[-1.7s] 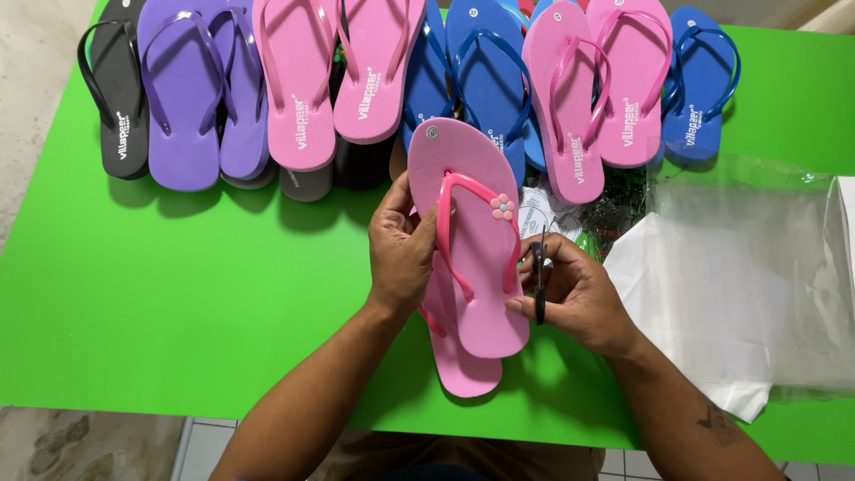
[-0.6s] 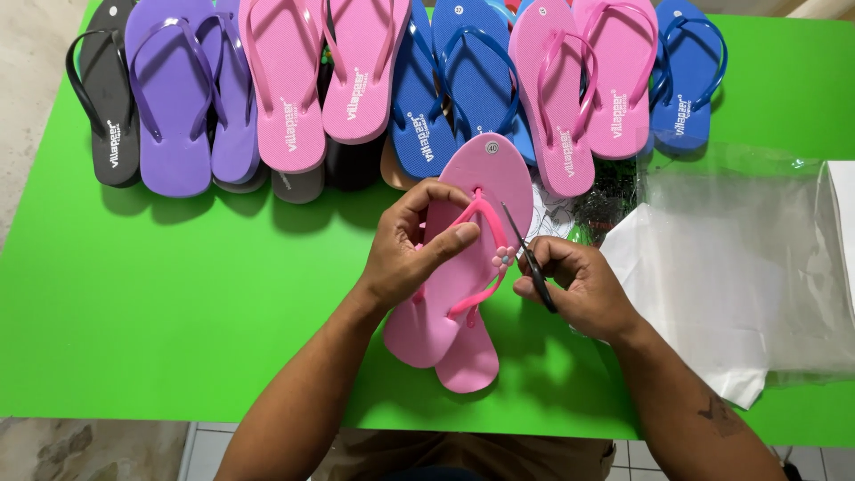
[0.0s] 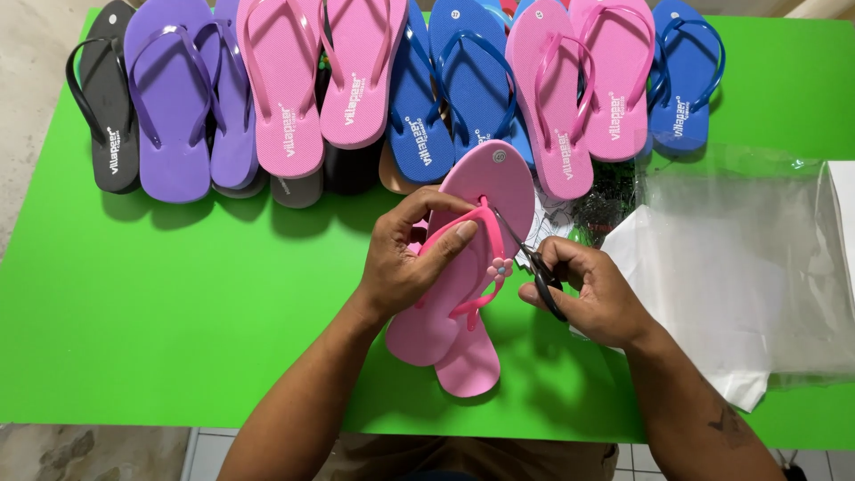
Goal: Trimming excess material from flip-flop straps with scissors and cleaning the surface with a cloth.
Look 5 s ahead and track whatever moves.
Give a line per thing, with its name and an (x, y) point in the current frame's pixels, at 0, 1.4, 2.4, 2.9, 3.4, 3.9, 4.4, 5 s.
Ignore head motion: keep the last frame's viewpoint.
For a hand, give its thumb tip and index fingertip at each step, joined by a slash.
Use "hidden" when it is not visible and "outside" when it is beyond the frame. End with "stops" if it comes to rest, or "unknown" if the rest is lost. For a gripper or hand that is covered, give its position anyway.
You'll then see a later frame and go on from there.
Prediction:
left hand: (473, 222)/(474, 204) (478, 237)/(466, 225) stops

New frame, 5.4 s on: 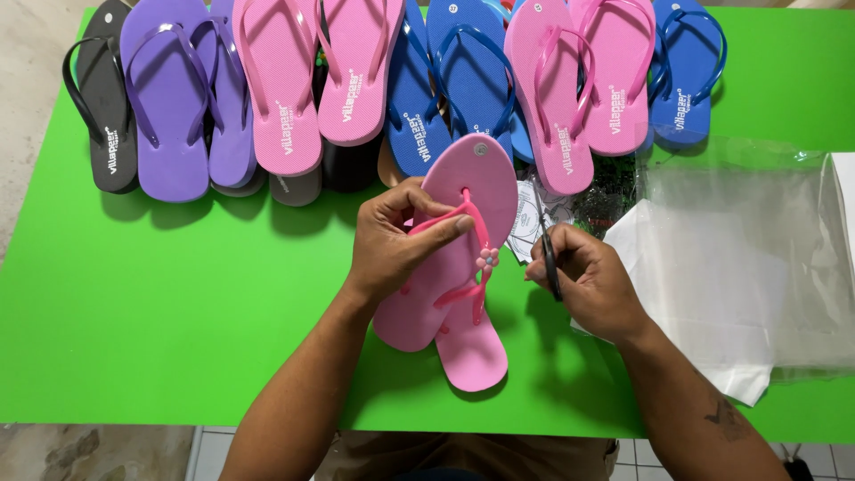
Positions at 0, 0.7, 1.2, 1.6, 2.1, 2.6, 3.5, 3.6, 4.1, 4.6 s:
pink flip-flop with pink flower: (448, 246) (473, 244) (484, 210) (506, 210) (512, 144) (540, 207) (535, 199) stops
black-handled scissors: (546, 240) (554, 246) (610, 228) (660, 212) (515, 259) (530, 270) (526, 267) stops
left hand: (465, 224)/(449, 213) (434, 211)/(440, 158) (423, 190)/(411, 171) (438, 194)/(435, 184) (423, 177)/(413, 153) (464, 211)/(457, 185) stops
right hand: (525, 267)/(545, 273) (512, 281)/(533, 257) (554, 235)/(596, 221) (608, 204)/(665, 196) (510, 290)/(539, 293) (524, 301)/(544, 303) (513, 296)/(538, 301) stops

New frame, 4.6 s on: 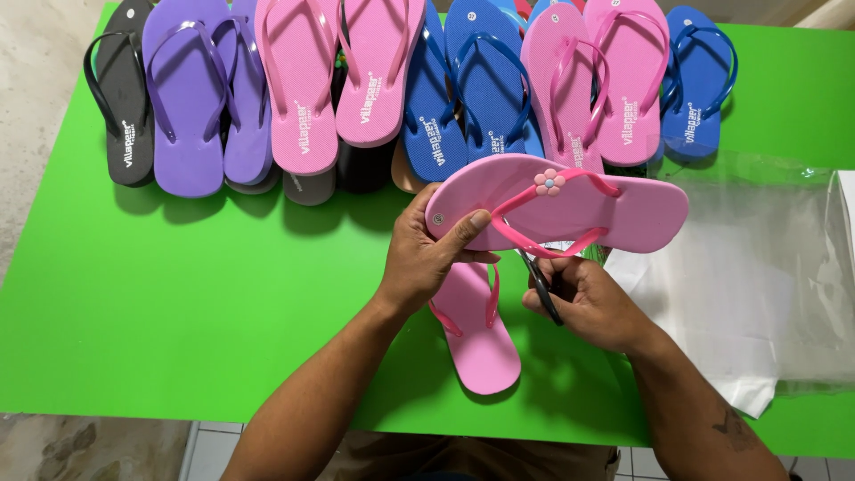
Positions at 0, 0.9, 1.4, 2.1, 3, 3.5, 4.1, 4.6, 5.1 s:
pink flip-flop with pink flower: (554, 206) (558, 193) (557, 193) (554, 184) (453, 221) (487, 252) (495, 252) stops
black-handled scissors: (532, 270) (529, 267) (529, 271) (530, 256) (619, 211) (558, 247) (556, 255) stops
left hand: (484, 213)/(475, 195) (483, 206)/(471, 194) (482, 208)/(471, 194) (481, 211)/(467, 197) (395, 152)/(389, 164) (439, 180)/(414, 142) (478, 210)/(477, 188) (467, 207)/(464, 195) (463, 207)/(469, 196)
right hand: (522, 297)/(546, 301) (515, 293)/(539, 298) (517, 291)/(527, 302) (525, 274)/(527, 293) (586, 228)/(594, 238) (516, 284)/(546, 251) (515, 282)/(544, 257) stops

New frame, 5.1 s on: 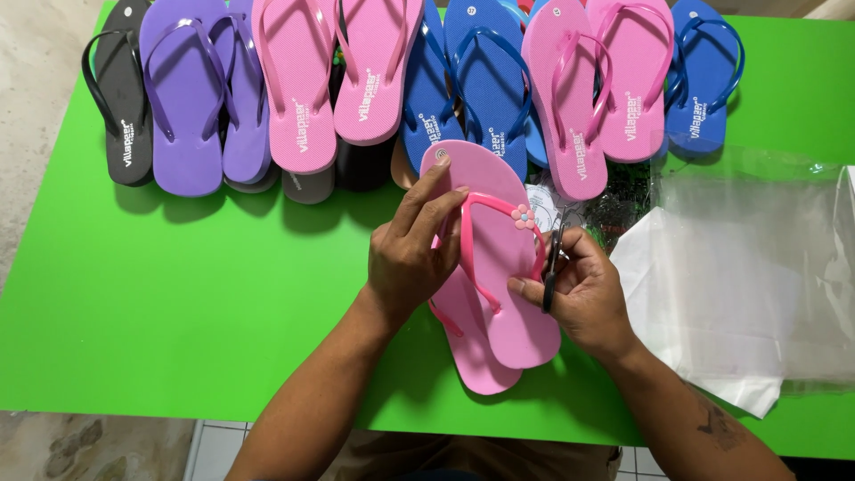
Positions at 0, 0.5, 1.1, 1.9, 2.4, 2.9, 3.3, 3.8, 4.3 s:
pink flip-flop with pink flower: (494, 253) (499, 246) (481, 219) (482, 214) (494, 212) (519, 229) (512, 215) (557, 200) (577, 179)
black-handled scissors: (556, 254) (564, 248) (603, 230) (613, 228) (616, 228) (618, 225) (620, 224) (652, 218) (658, 225)
left hand: (461, 206)/(467, 195) (459, 203)/(466, 187) (428, 179)/(380, 140) (413, 172)/(394, 150) (495, 233)/(454, 175) (495, 242)/(483, 180) (487, 229)/(469, 169) (521, 305)/(529, 234) (504, 232)/(501, 224)
right hand: (516, 281)/(545, 258) (523, 277)/(552, 253) (541, 268)/(569, 241) (547, 259)/(578, 235) (548, 258)/(578, 237) (559, 247)/(581, 230) (563, 255)/(579, 233) (592, 230)/(617, 228) (598, 231)/(625, 233)

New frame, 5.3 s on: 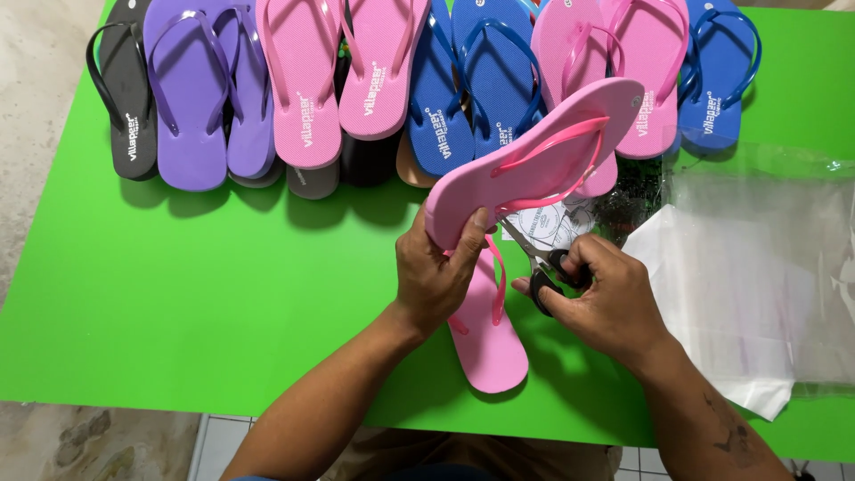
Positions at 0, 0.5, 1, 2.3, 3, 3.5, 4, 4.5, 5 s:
pink flip-flop with pink flower: (534, 160) (554, 164) (551, 156) (570, 202) (523, 235) (523, 241) (537, 248) (527, 257) (530, 250)
black-handled scissors: (537, 259) (546, 267) (541, 265) (670, 214) (631, 228) (632, 228) (648, 223) (634, 229) (636, 228)
left hand: (477, 212)/(471, 214) (507, 233)/(506, 202) (480, 226)/(477, 219) (538, 270)/(547, 248) (492, 222)/(507, 193) (526, 268)/(495, 171) (486, 221)/(494, 183) (465, 201)/(469, 171) (472, 207)/(476, 172)
right hand: (525, 283)/(573, 280) (532, 290)/(576, 293) (523, 295)/(557, 298) (607, 234)/(614, 244) (567, 253)/(574, 245) (566, 251)/(573, 243) (587, 241)/(592, 241) (574, 250)/(580, 247) (575, 246)/(582, 242)

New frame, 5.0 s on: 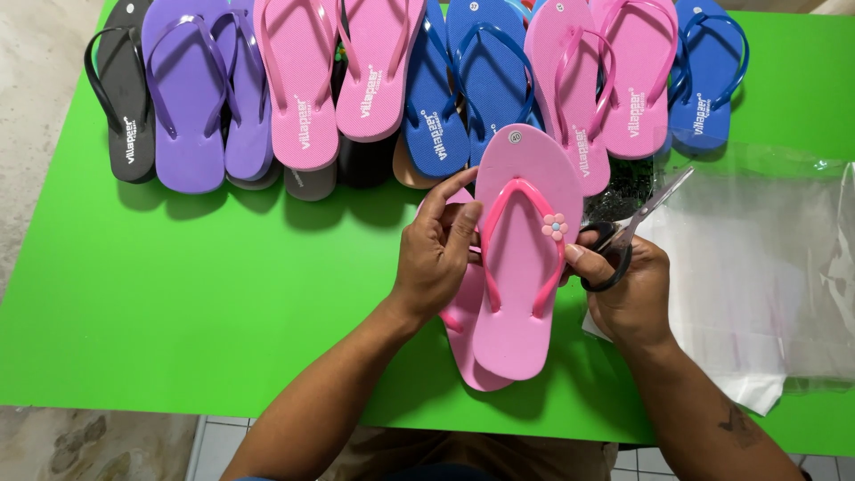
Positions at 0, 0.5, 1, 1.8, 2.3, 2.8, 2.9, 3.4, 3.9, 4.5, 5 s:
pink flip-flop with pink flower: (525, 250) (526, 248) (531, 247) (528, 260) (525, 272) (513, 261) (513, 257) (496, 224) (452, 204) (422, 212) (413, 213)
black-handled scissors: (628, 227) (630, 228) (642, 223) (639, 233) (640, 225) (636, 225) (637, 223) (626, 230) (671, 211) (596, 224) (590, 226)
left hand: (467, 207)/(471, 173) (477, 229)/(480, 176) (453, 202)/(463, 166) (496, 223)/(499, 189) (481, 208)/(484, 200) (456, 196)/(461, 198) (455, 193)/(458, 195) (463, 197)/(446, 176) (409, 189)/(395, 164) (379, 185)/(384, 159) (372, 184)/(380, 167)
right hand: (569, 246)/(576, 242) (571, 246)/(578, 244) (575, 240)/(582, 237) (568, 257)/(577, 243) (575, 246)/(576, 240) (596, 243)/(573, 244) (604, 245)/(573, 248) (560, 254)/(567, 243) (650, 213)/(623, 249) (583, 240)/(589, 239) (596, 343)/(604, 337)

